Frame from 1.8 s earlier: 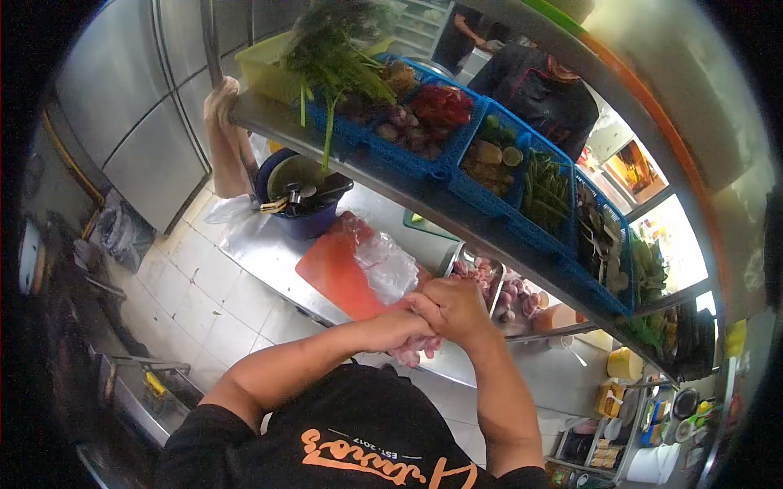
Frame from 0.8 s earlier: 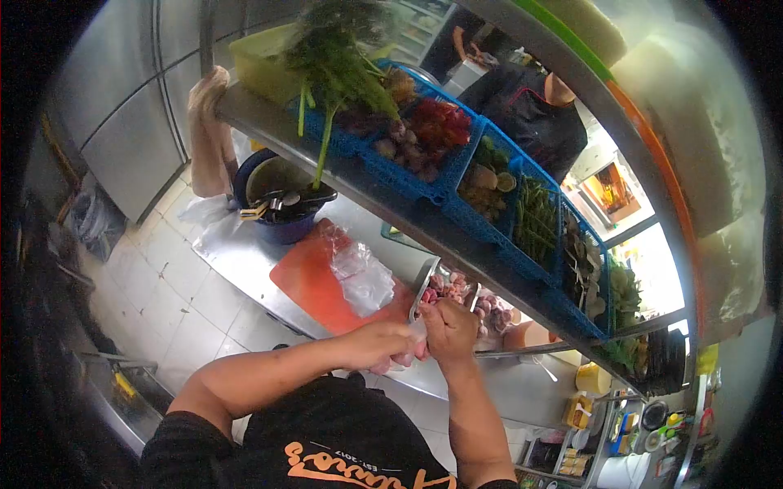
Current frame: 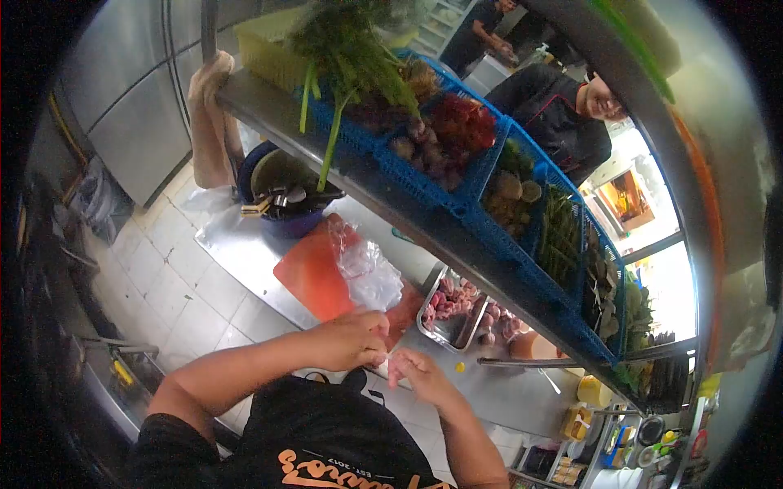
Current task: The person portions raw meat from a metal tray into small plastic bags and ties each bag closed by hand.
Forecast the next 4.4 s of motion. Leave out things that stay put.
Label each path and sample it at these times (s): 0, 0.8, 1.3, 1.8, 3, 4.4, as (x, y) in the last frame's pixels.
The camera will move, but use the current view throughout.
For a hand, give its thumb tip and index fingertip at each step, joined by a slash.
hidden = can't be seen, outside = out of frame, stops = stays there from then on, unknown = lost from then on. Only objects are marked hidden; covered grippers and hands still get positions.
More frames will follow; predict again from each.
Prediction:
small clear plastic bag of raw meat: (382, 363) (317, 331) (299, 358) (327, 349) (378, 361) hidden
left hand: (383, 360)/(377, 353) (296, 308)/(294, 305) (256, 359)/(264, 345) (322, 322)/(321, 319) (370, 360)/(371, 358) (359, 290)/(361, 283)
right hand: (396, 360)/(391, 370) (319, 310)/(321, 323) (274, 362)/(271, 370) (338, 327)/(343, 325) (383, 371)/(388, 370) (372, 296)/(377, 281)

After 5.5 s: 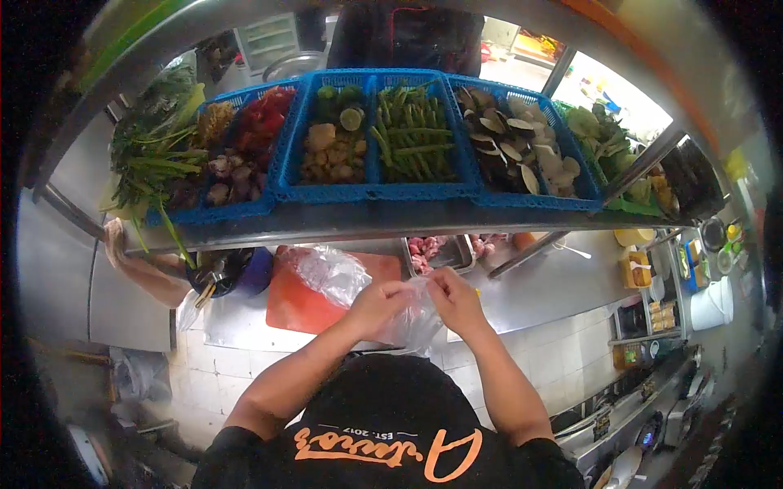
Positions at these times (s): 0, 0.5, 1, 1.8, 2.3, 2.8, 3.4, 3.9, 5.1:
small clear plastic bag: (418, 313) (387, 316) (346, 317) (366, 321) (344, 325) (350, 328) (380, 286) (377, 280) (472, 346)
left hand: (412, 300)/(413, 294) (375, 299)/(381, 301) (298, 274)/(305, 276) (370, 328)/(367, 321) (322, 307)/(331, 307) (326, 312)/(336, 310) (369, 269)/(373, 268) (366, 264)/(367, 255) (450, 370)/(444, 360)
right hand: (434, 283)/(435, 275) (400, 311)/(405, 307) (379, 317)/(372, 306) (370, 317)/(374, 307) (413, 284)/(421, 259) (407, 280)/(419, 269) (379, 264)/(375, 272) (373, 299)/(398, 248) (514, 328)/(511, 333)

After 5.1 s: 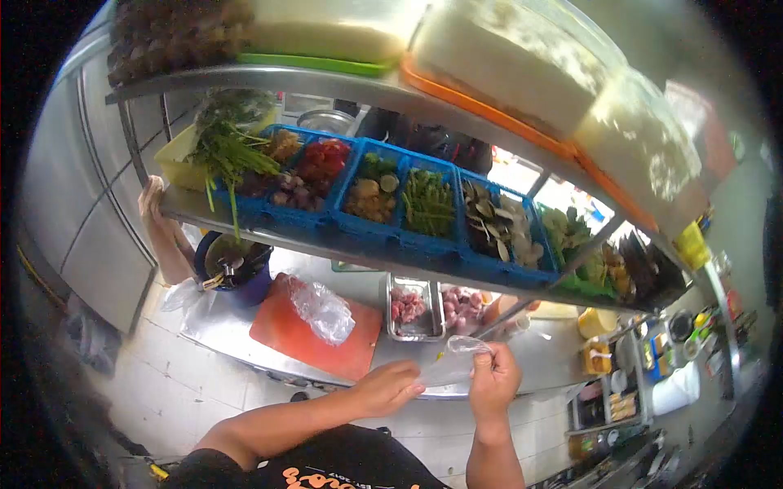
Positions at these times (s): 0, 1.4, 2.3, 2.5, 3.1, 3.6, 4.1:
small clear plastic bag: (443, 369) hidden (414, 447) (395, 426) (363, 403) (373, 419) (365, 419)
left hand: (420, 392)/(415, 387) (422, 417)/(413, 417) (422, 451)/(419, 446) (388, 417)/(389, 415) (353, 400)/(355, 392) (366, 419)/(374, 419) (359, 415)/(360, 416)
right hand: (479, 350)/(476, 357) (417, 429)/(421, 415) (418, 429)/(408, 430) (411, 429)/(401, 428) (364, 417)/(369, 407) (380, 423)/(384, 417) (370, 428)/(371, 424)

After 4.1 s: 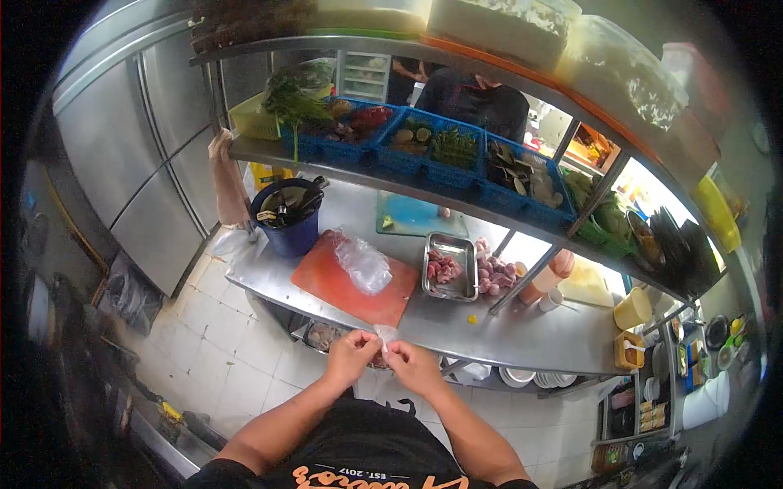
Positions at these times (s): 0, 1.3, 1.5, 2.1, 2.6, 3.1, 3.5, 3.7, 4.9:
small clear plastic bag: (383, 348) (426, 366) (427, 357) (429, 361) (432, 344) (431, 357) (435, 361) (425, 361) (380, 294)
left hand: (379, 344)/(379, 347) (421, 364)/(419, 357) (423, 346)/(418, 343) (426, 342)/(428, 334) (416, 341)/(419, 342) (421, 360)/(423, 366) (428, 363)/(429, 368) (416, 362)/(414, 366) (377, 299)/(380, 307)
right hand: (387, 355)/(388, 354) (435, 366)/(440, 356) (440, 361)/(443, 358) (442, 351)/(434, 349) (440, 354)/(442, 351) (438, 368)/(442, 363) (438, 373)/(443, 369) (432, 373)/(435, 371) (410, 264)/(406, 268)

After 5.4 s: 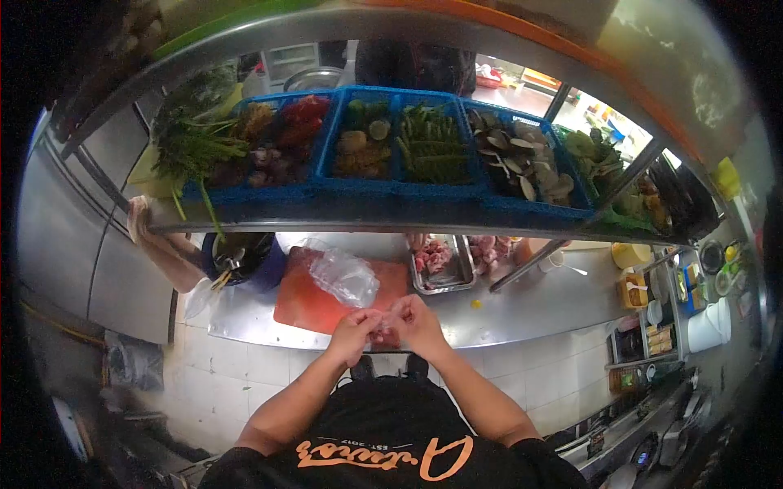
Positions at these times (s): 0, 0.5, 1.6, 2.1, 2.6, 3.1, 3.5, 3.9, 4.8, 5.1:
small clear plastic bag: (384, 330) (384, 324) (369, 327) (364, 324) (368, 325) (370, 325) (373, 320) (384, 298) (382, 295) (385, 313)
handful of raw meat pieces: hidden hidden hidden hidden hidden hidden (416, 280) (391, 290) hidden hidden
left hand: (377, 317)/(384, 317) (359, 308)/(368, 308) (348, 311)/(353, 310) (345, 309)/(352, 308) (348, 309)/(354, 307) (349, 311)/(353, 307) (353, 301)/(358, 299) (367, 282)/(371, 284) (395, 297)/(404, 305) (381, 287)/(389, 304)
right hand: (394, 316)/(400, 309) (426, 305)/(428, 297) (436, 257)/(434, 250) (438, 260)/(437, 257) (438, 267)/(436, 262) (448, 249)/(452, 238) (413, 278)/(415, 275) (385, 271)/(377, 273) (370, 282)/(368, 273) (377, 290)/(368, 273)

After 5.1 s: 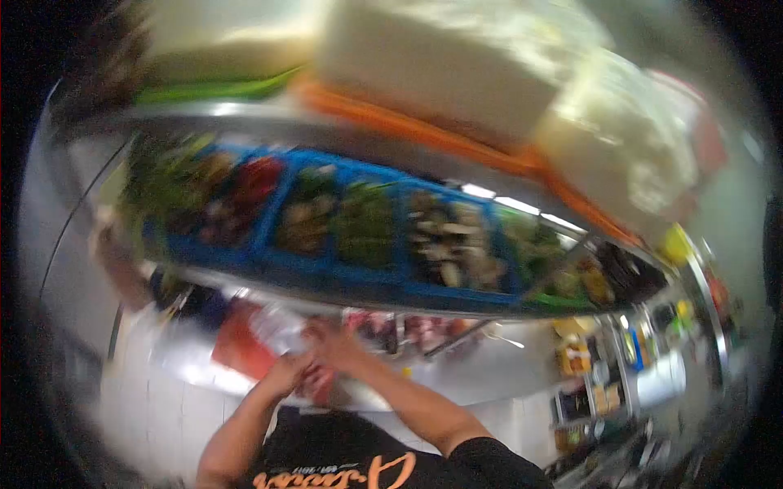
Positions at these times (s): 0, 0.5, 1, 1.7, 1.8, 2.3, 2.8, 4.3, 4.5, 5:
small clear plastic bag: (316, 373) (319, 373) (322, 356) (314, 344) (312, 347) (309, 361) (330, 370) hidden hidden hidden
small clear plastic bag: hidden hidden hidden hidden hidden hidden hidden (317, 319) (338, 344) (325, 372)
left hand: (313, 350)/(320, 365) (320, 360)/(320, 369) (312, 342)/(310, 342) (298, 333)/(299, 328) (294, 329)/(296, 325) (300, 346)/(306, 346) (327, 358)/(333, 359) (271, 344)/(265, 327) (265, 332)/(255, 316) (320, 348)/(316, 342)
right hand: (310, 350)/(303, 333) (327, 356)/(320, 330) (325, 343)/(323, 354) (308, 333)/(311, 337) (303, 333)/(305, 335) (309, 349)/(312, 345) (337, 359)/(342, 351) (349, 304)/(349, 305) (366, 323)/(370, 319) (332, 354)/(333, 352)

